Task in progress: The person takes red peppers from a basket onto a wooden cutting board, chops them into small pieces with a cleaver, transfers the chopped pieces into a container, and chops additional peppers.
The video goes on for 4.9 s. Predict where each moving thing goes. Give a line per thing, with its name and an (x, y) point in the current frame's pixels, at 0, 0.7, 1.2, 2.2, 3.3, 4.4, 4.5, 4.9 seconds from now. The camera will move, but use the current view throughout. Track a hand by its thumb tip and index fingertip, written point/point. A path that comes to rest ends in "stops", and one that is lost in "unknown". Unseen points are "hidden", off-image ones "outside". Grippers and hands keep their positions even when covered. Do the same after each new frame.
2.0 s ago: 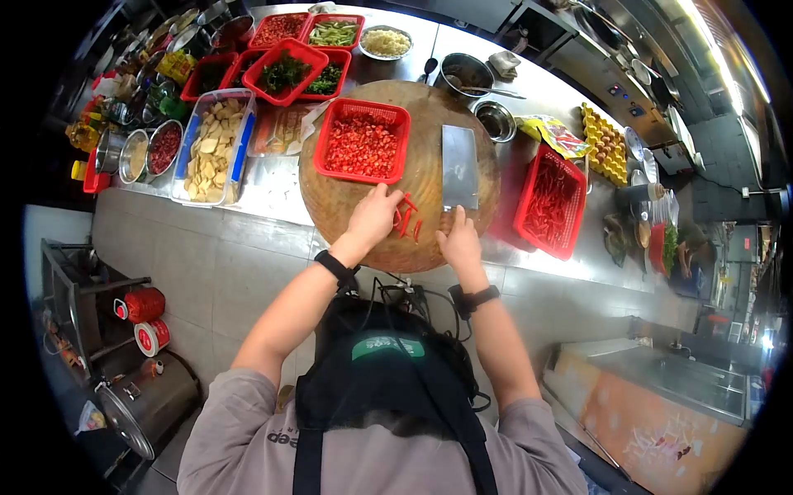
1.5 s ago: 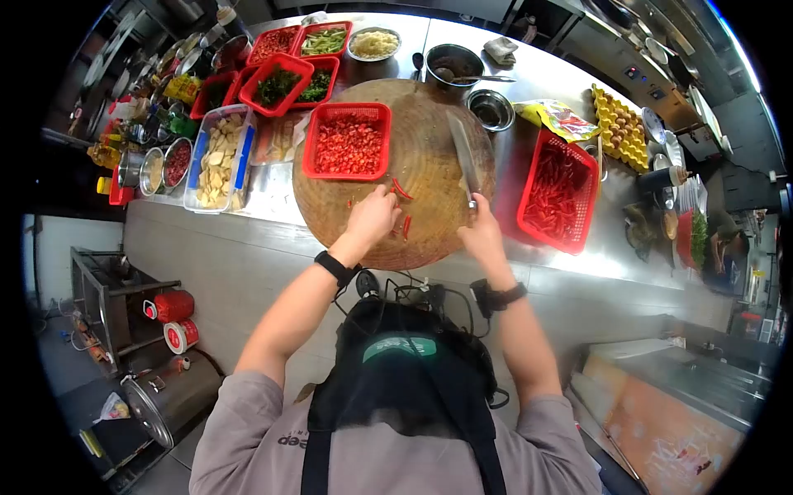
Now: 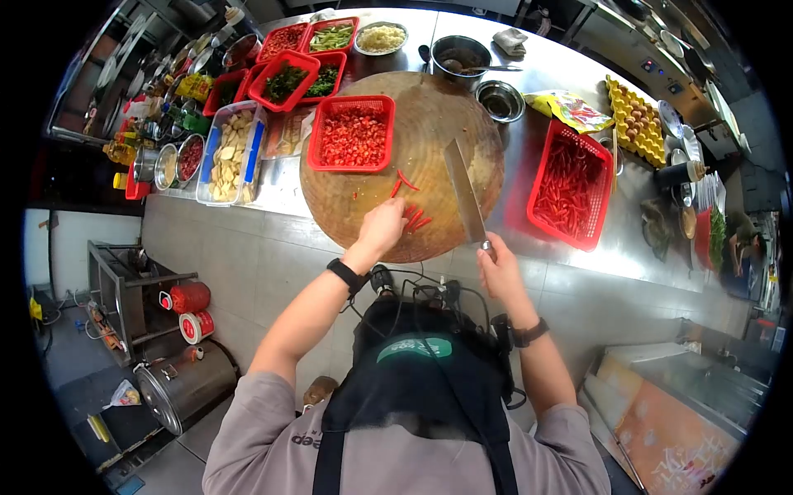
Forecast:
steel cleaver: (465, 193) (454, 210) (455, 210) (455, 209) (459, 215) (436, 225) stops
left hand: (405, 221)/(401, 211) (373, 210)/(365, 208) (366, 206)/(364, 202) (372, 221)/(374, 213) (391, 212)/(390, 204) (414, 230)/(407, 219) stops
right hand: (478, 253)/(481, 237) (474, 268)/(477, 253) (473, 268)/(475, 253) (475, 267)/(477, 252) (479, 274)/(481, 259) (474, 285)/(473, 265) stops

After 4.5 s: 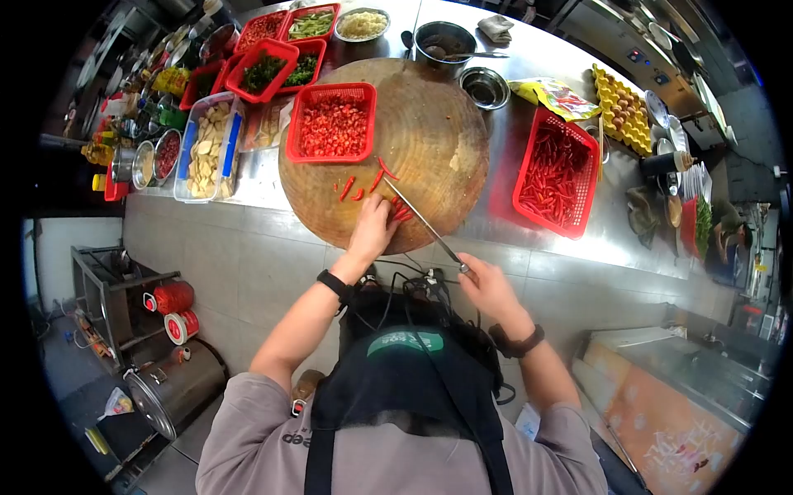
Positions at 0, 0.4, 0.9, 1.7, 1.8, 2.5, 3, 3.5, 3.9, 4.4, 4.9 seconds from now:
steel cleaver: (421, 219) (420, 219) (417, 222) (399, 210) (402, 205) (397, 208) (394, 200) (401, 207) (395, 205) (396, 203) (394, 213)
right hand: (462, 279)/(460, 258) (463, 277)/(460, 254) (461, 281)/(459, 259) (441, 262)/(442, 248) (443, 265)/(444, 251) (437, 263)/(441, 254) (431, 253)/(436, 247) (439, 263)/(443, 257) (430, 259)/(435, 250) (431, 260)/(437, 252) (430, 271)/(437, 265)

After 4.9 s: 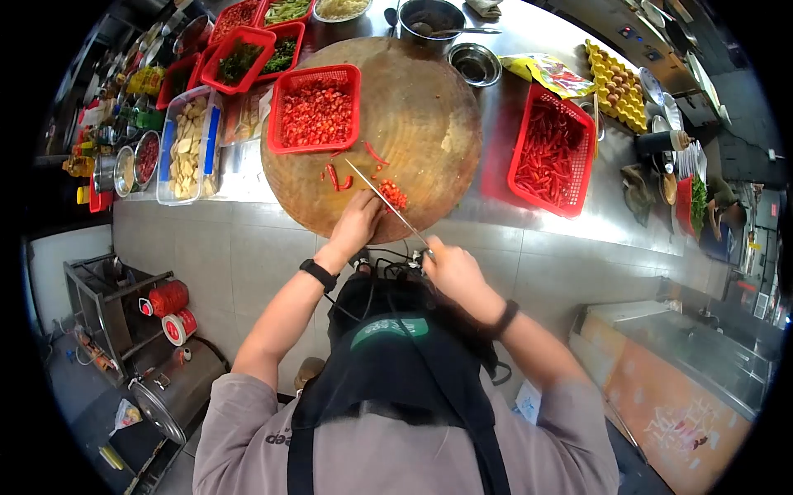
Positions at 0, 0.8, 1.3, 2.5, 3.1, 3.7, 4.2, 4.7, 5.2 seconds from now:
steel cleaver: (385, 202) (390, 205) (392, 206) (383, 202) (373, 197) (378, 208) (385, 219) (388, 212) (378, 209)
left hand: (384, 213)/(382, 206) (383, 213)/(380, 208) (383, 214)/(378, 210) (381, 219)/(373, 213) (381, 215)/(378, 210) (377, 219)/(373, 214) (375, 219)/(371, 215) (368, 219)/(361, 214) (370, 220)/(368, 216)
right hand: (427, 260)/(434, 254) (429, 264)/(436, 257) (433, 268)/(439, 260) (424, 264)/(430, 256) (412, 259)/(418, 252) (416, 271)/(423, 264) (421, 277)/(427, 272) (424, 276)/(430, 268) (413, 270)/(420, 264)

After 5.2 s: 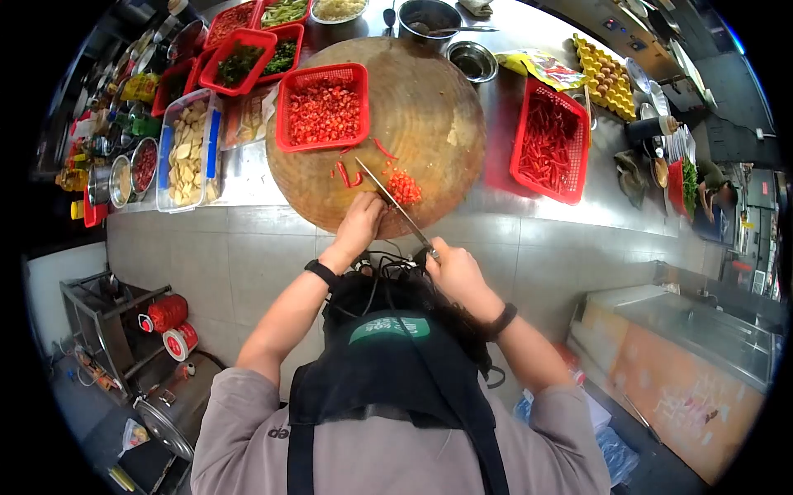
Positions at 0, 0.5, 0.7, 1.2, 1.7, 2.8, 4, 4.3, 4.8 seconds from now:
steel cleaver: (393, 202) (391, 207) (398, 205) (390, 206) (397, 220) (409, 216) (459, 186) (458, 185) (420, 190)
left hand: (384, 213)/(382, 210) (382, 209)/(381, 205) (380, 214)/(378, 211) (379, 217)/(377, 214) (377, 215)/(377, 212) (349, 177)/(337, 170) (389, 160)/(388, 151) (398, 156)/(400, 152) (358, 183)/(357, 174)
right hand: (430, 260)/(436, 253) (430, 262)/(435, 256) (433, 266)/(438, 257) (426, 266)/(434, 261) (434, 279)/(441, 274) (444, 272)/(449, 268) (480, 248)/(486, 247) (479, 246)/(485, 246) (447, 250)/(455, 250)

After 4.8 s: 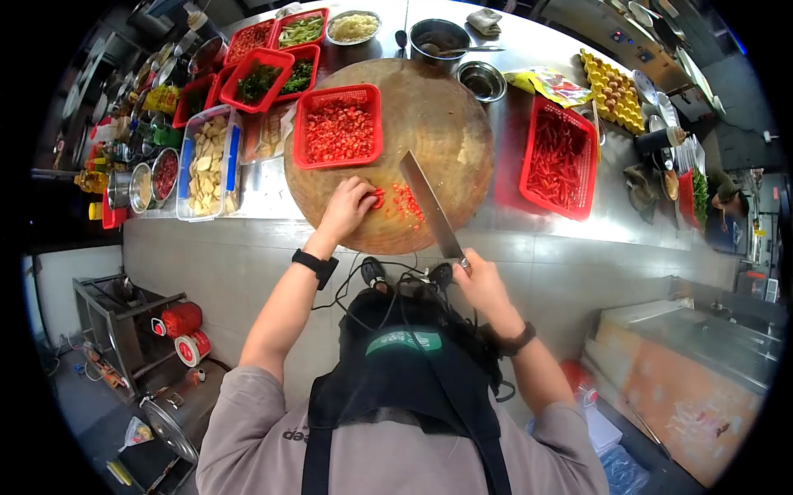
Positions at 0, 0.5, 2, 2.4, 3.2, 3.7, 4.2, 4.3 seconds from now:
steel cleaver: (430, 207) (405, 215) (405, 214) (405, 214) (394, 219) (388, 220) stops
small bunch of red chili peppers: (375, 198) (377, 211) (385, 217) (372, 210) stops
left hand: (372, 200)/(370, 191) (378, 221)/(375, 212) (386, 222)/(382, 215) (364, 203)/(357, 199) (374, 219)/(369, 212) stops
right hand: (456, 265)/(463, 265) (433, 271)/(442, 269) (436, 271)/(445, 267) (437, 272)/(446, 268) (434, 274)/(439, 267) (429, 275)/(436, 270) stops

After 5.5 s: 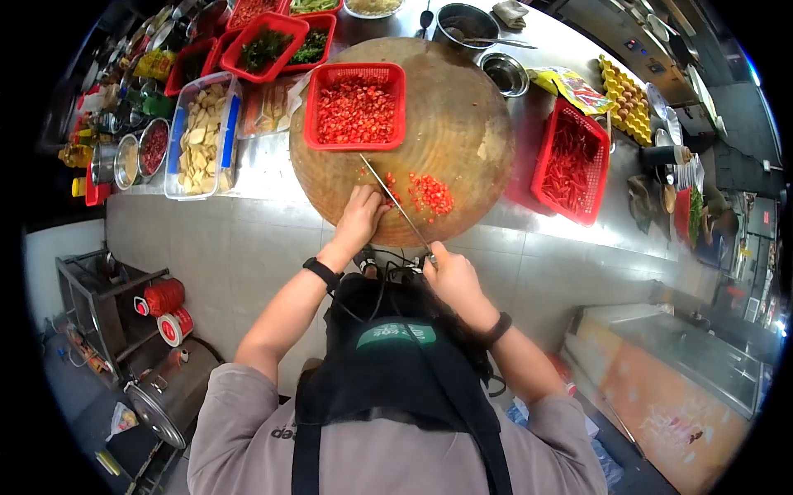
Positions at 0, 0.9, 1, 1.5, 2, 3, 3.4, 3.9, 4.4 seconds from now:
steel cleaver: (394, 202) (390, 204) (383, 195) (386, 204) (418, 208) (397, 212) (390, 213) (383, 200) (379, 198)
right hand: (427, 262)/(436, 257) (420, 266)/(429, 261) (415, 259)/(425, 254) (416, 270)/(425, 267) (441, 279)/(447, 272) (427, 275)/(436, 273) (419, 279)/(430, 277) (410, 263)/(419, 260) (405, 261)/(414, 257)

